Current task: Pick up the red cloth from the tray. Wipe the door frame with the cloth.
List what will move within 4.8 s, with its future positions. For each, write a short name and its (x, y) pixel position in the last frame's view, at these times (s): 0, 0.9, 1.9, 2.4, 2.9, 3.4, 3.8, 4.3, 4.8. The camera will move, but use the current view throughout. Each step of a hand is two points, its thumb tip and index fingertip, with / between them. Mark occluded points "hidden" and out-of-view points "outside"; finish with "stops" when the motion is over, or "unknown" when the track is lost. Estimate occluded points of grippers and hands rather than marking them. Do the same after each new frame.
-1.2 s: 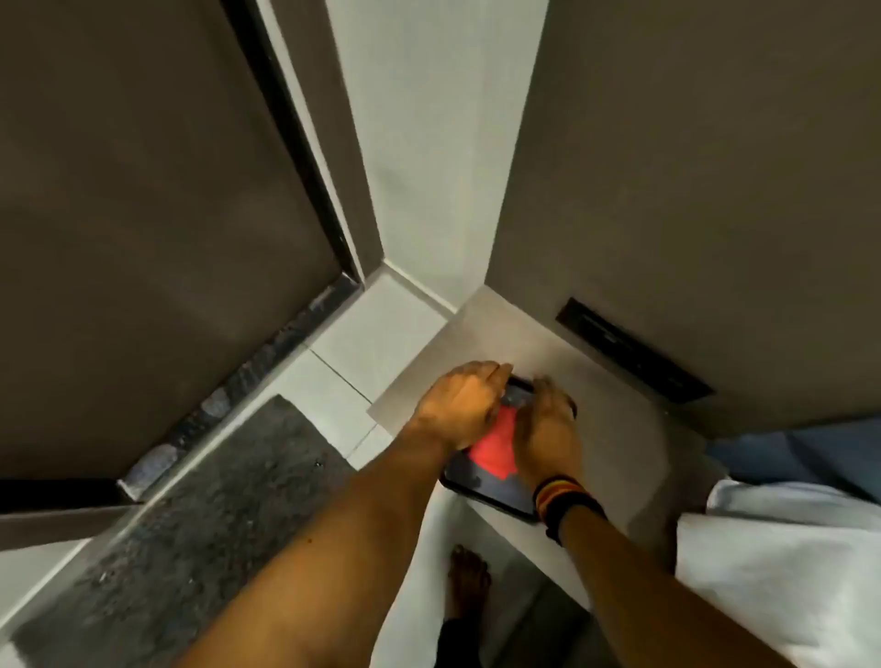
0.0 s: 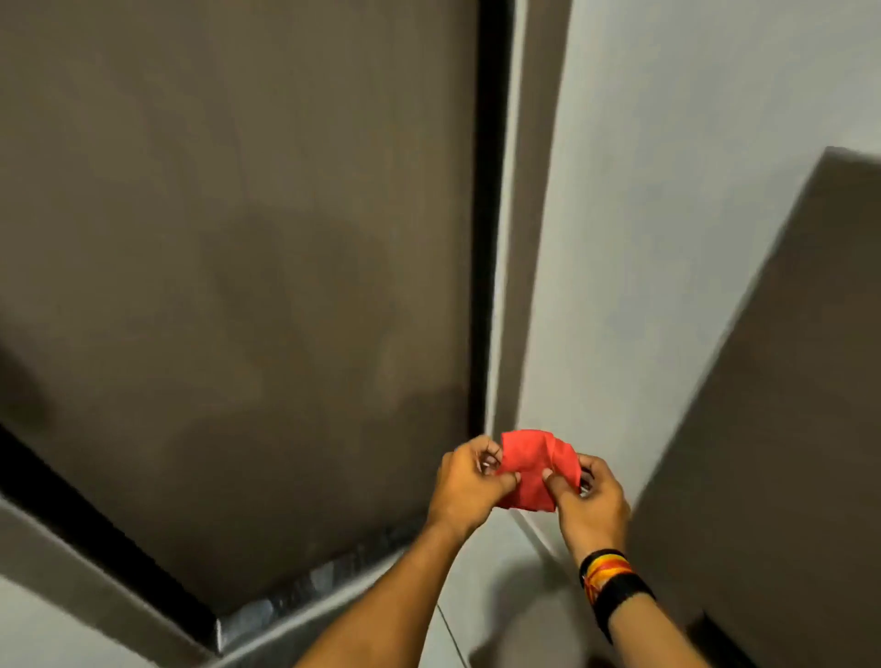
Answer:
red cloth: (534, 468) outside outside outside hidden hidden hidden outside outside
left hand: (513, 482)/(502, 474) outside outside outside outside outside outside outside outside
right hand: (546, 477)/(559, 466) outside outside outside unknown

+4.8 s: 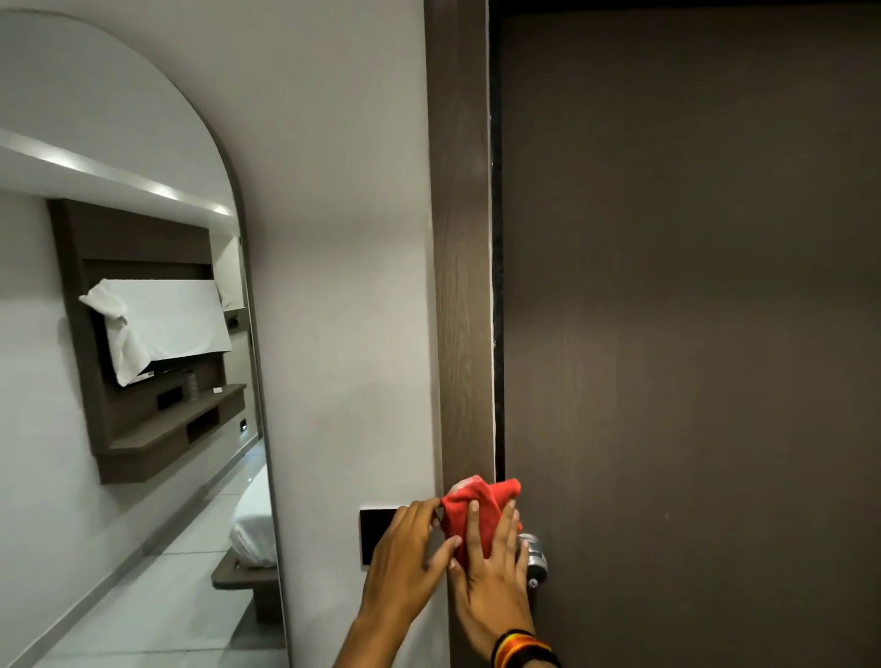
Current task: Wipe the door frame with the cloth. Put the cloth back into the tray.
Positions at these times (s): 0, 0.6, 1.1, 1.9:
red cloth: (480, 515) (626, 632) outside hidden
left hand: (461, 532)/(451, 506) (590, 589)/(596, 583) outside outside
right hand: (449, 556)/(475, 503) (642, 624)/(652, 612) outside unknown

